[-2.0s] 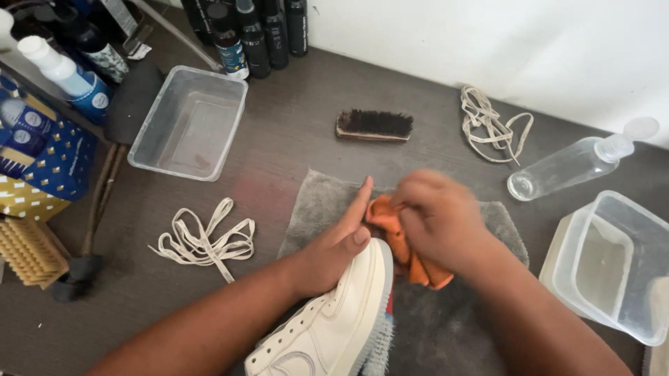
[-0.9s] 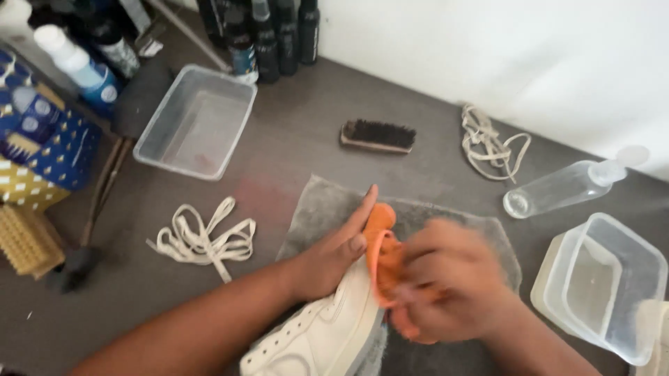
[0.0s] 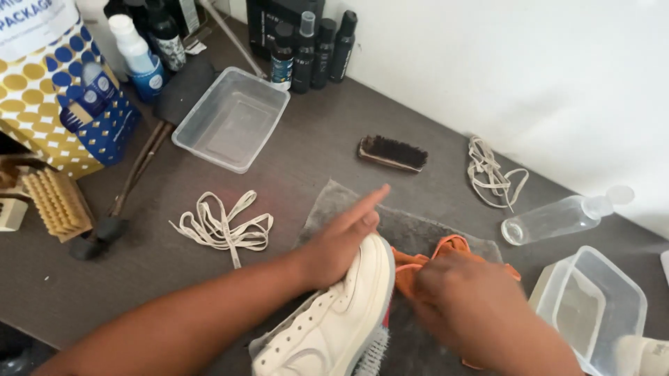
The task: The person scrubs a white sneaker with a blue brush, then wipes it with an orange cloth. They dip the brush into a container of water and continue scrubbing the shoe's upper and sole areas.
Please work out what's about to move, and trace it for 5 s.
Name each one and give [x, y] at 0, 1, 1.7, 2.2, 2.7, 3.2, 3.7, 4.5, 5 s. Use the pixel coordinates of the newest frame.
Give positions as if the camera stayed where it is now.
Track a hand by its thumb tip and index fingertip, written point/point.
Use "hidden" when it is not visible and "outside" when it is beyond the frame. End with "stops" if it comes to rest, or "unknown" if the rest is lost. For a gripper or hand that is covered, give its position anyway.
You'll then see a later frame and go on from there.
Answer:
white sneaker: [334, 319] [359, 312] [362, 302] [390, 318] [392, 313] [392, 306] [392, 307] [389, 315] [386, 332]
orange cloth: [439, 263] [476, 287] stops
blue brush with red handle: [374, 348] [439, 226] [475, 210] [431, 224] [420, 221] [426, 222] [433, 213] [440, 232] outside
left hand: [372, 213]/[387, 189] [363, 241]/[412, 245] [361, 222]/[401, 242] [380, 300]/[408, 270] [391, 294]/[409, 250] [391, 293]/[404, 249] [386, 294]/[398, 266] [384, 295]/[402, 282] [382, 282]/[402, 288]
right hand: [419, 299]/[427, 294] [470, 253]/[469, 247] [501, 224]/[486, 192] [454, 229]/[429, 199] [414, 238]/[398, 212] [432, 238]/[404, 217] [431, 234]/[406, 215] [434, 275]/[420, 214] outside

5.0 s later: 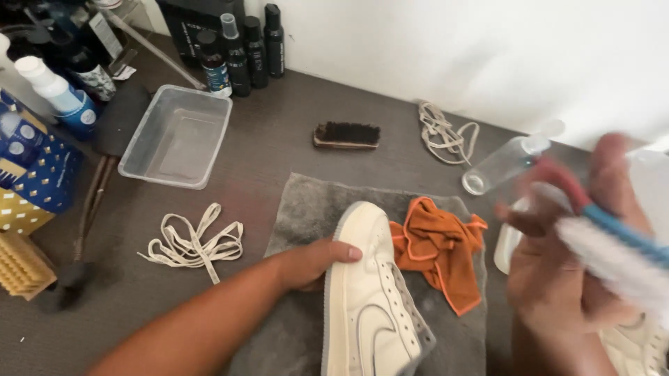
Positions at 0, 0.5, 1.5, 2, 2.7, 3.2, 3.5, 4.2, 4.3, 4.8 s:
white sneaker: [371, 303] [363, 312] [359, 313] [357, 313] [349, 301] [348, 278] [350, 270] stops
blue brush with red handle: [606, 230] [655, 218] [544, 229] [542, 230] [582, 220] [568, 229] [567, 230] [577, 230] stops
left hand: [356, 258]/[379, 259] [345, 249]/[367, 263] [342, 245]/[364, 254] [340, 245]/[363, 253] [336, 246]/[354, 257] [336, 243]/[353, 262] [340, 242]/[354, 262] [337, 246]/[357, 260] [336, 246]/[357, 260] [333, 251]/[355, 264]
right hand: [578, 192]/[602, 172] [645, 252]/[652, 237] [556, 250]/[558, 253] [559, 253]/[555, 255] [571, 248]/[588, 249] [562, 253]/[582, 254] [558, 255]/[587, 245] [559, 253]/[647, 242] [559, 253]/[645, 242] [559, 252]/[634, 239]

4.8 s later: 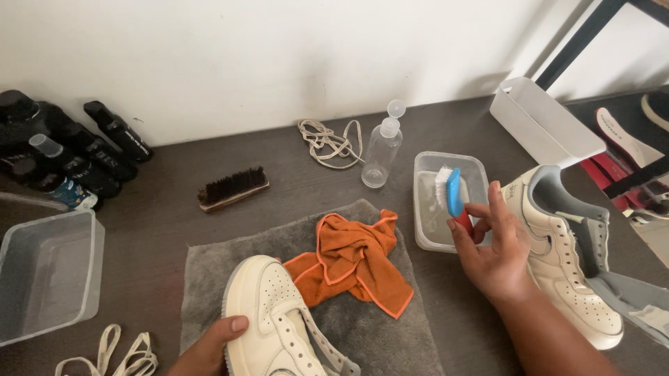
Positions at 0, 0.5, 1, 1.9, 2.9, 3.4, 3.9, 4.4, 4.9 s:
right hand: [454, 219]/[496, 188] [454, 219]/[478, 193] [455, 218]/[481, 193] [455, 220]/[500, 191] [456, 218]/[494, 190] [456, 220]/[494, 190] [455, 220]/[495, 194] [457, 219]/[490, 195] [458, 220]/[479, 194]

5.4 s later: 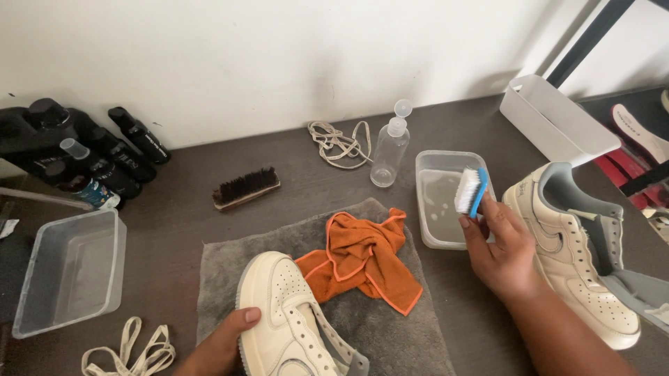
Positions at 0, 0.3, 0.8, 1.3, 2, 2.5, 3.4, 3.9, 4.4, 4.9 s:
white sneaker: [289, 325] [288, 325] [289, 325] [289, 328] [299, 342] [305, 346] [309, 354] [304, 352] stops
blue brush with red handle: [474, 194] [472, 198] [474, 195] [503, 209] [472, 192] [514, 194] [460, 194] [471, 188] [495, 183] [477, 191]
right hand: [467, 219]/[483, 193] [466, 222]/[484, 197] [472, 221]/[471, 193] [491, 224]/[506, 207] [494, 223]/[500, 192] [527, 231]/[549, 213] [492, 231]/[483, 201] [502, 227]/[498, 192] [513, 222]/[536, 193] [497, 220]/[520, 181]

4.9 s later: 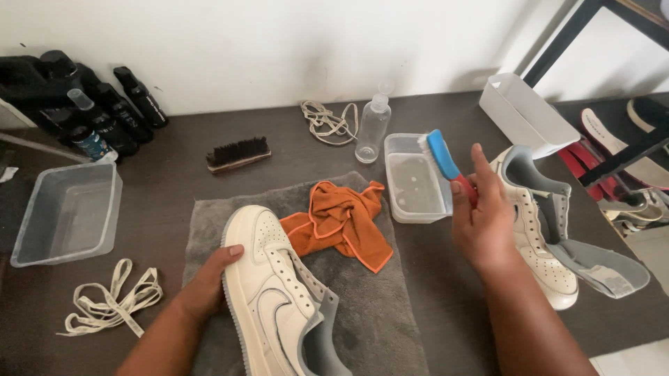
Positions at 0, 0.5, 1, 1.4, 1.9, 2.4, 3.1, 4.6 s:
white sneaker: [278, 298] [274, 296] [269, 291] [271, 291] [269, 292] [268, 291] [267, 286] [266, 279]
blue brush with red handle: [444, 160] [434, 159] [434, 157] [453, 153] [458, 152] [437, 155] [434, 159] [451, 158]
right hand: [460, 186]/[481, 152] [457, 189]/[458, 183] [461, 186]/[458, 179] [460, 183]/[483, 152] [467, 184]/[488, 155] [459, 183]/[462, 176] [456, 185]/[465, 182] [458, 184]/[478, 151]

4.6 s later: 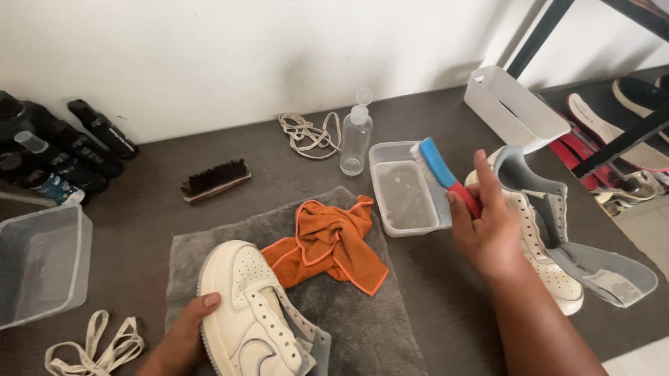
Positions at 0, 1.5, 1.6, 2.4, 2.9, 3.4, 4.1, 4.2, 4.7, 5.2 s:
white sneaker: [256, 315] [253, 316] [252, 316] [253, 317] [254, 315] [267, 329] [280, 342] [279, 340] [259, 326] [255, 312]
blue brush with red handle: [440, 170] [434, 171] [421, 175] [413, 179] [438, 175] [427, 177] [354, 192] [309, 190] [219, 242] [237, 234]
left hand: [218, 296]/[253, 291] [214, 295]/[252, 289] [214, 294]/[251, 288] [215, 296]/[254, 286] [215, 297]/[252, 295] [224, 303]/[257, 304] [233, 294]/[273, 284] [233, 294]/[273, 286] [230, 301]/[265, 272] [232, 302]/[264, 278]
right hand: [450, 197]/[468, 161] [440, 200]/[454, 169] [441, 200]/[447, 173] [438, 203]/[444, 176] [445, 204]/[470, 170] [455, 203]/[457, 187] [381, 215]/[374, 201] [346, 214]/[332, 194] [243, 225]/[233, 225] [252, 215]/[232, 216]

